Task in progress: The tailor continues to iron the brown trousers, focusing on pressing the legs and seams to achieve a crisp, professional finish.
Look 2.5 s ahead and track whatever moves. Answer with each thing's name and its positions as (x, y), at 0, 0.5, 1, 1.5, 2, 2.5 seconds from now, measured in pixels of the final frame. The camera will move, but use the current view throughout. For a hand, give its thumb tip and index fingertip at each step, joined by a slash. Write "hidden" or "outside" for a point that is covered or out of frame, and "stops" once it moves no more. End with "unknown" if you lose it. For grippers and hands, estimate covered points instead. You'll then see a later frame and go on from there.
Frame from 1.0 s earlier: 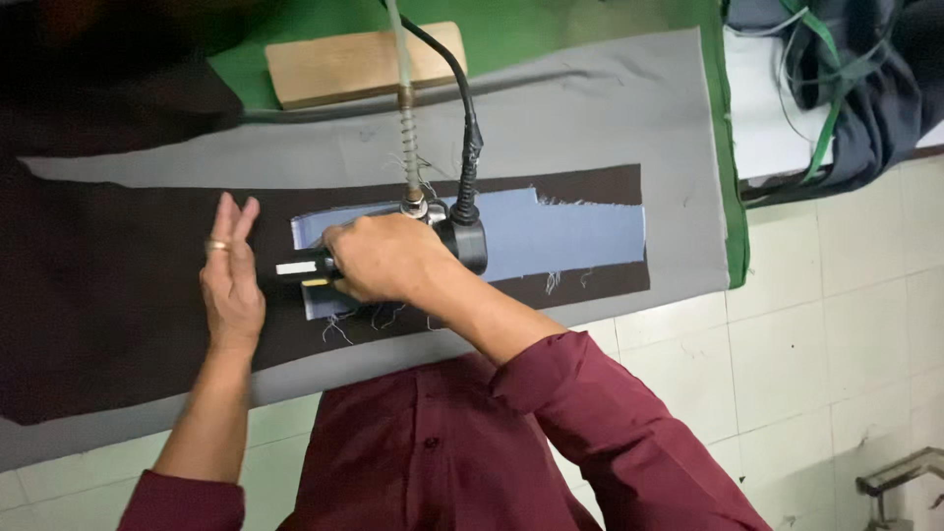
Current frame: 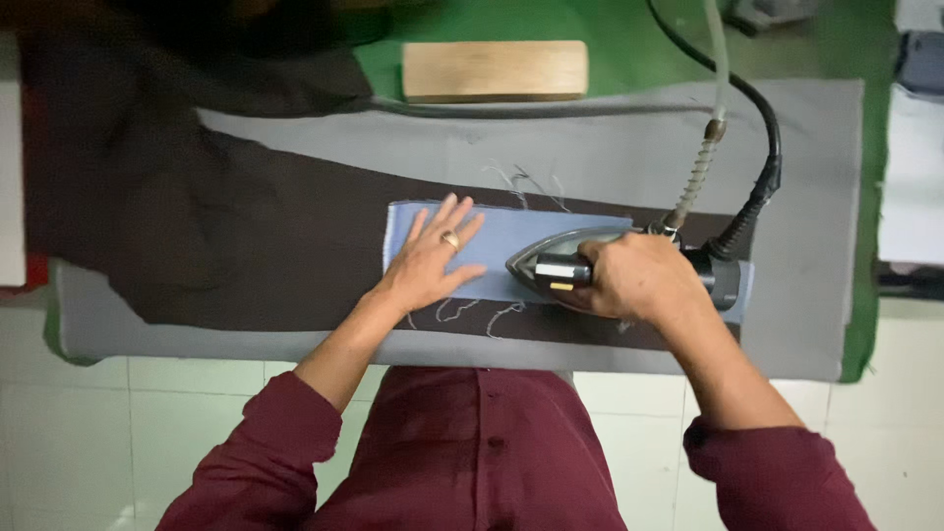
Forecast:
black and silver steam iron: (622, 270) (529, 262) (482, 264) (500, 268) stops
left hand: (480, 274)/(478, 222) (351, 193)/(327, 160) (403, 263)/(396, 265) (512, 307)/(487, 318) (506, 303)/(491, 313) (482, 325)/(475, 322)
right hand: (578, 307)/(599, 288) (494, 287)/(511, 278) (434, 216)/(454, 245) (433, 220)/(456, 253) (437, 235)/(466, 255) (428, 303)/(471, 267)

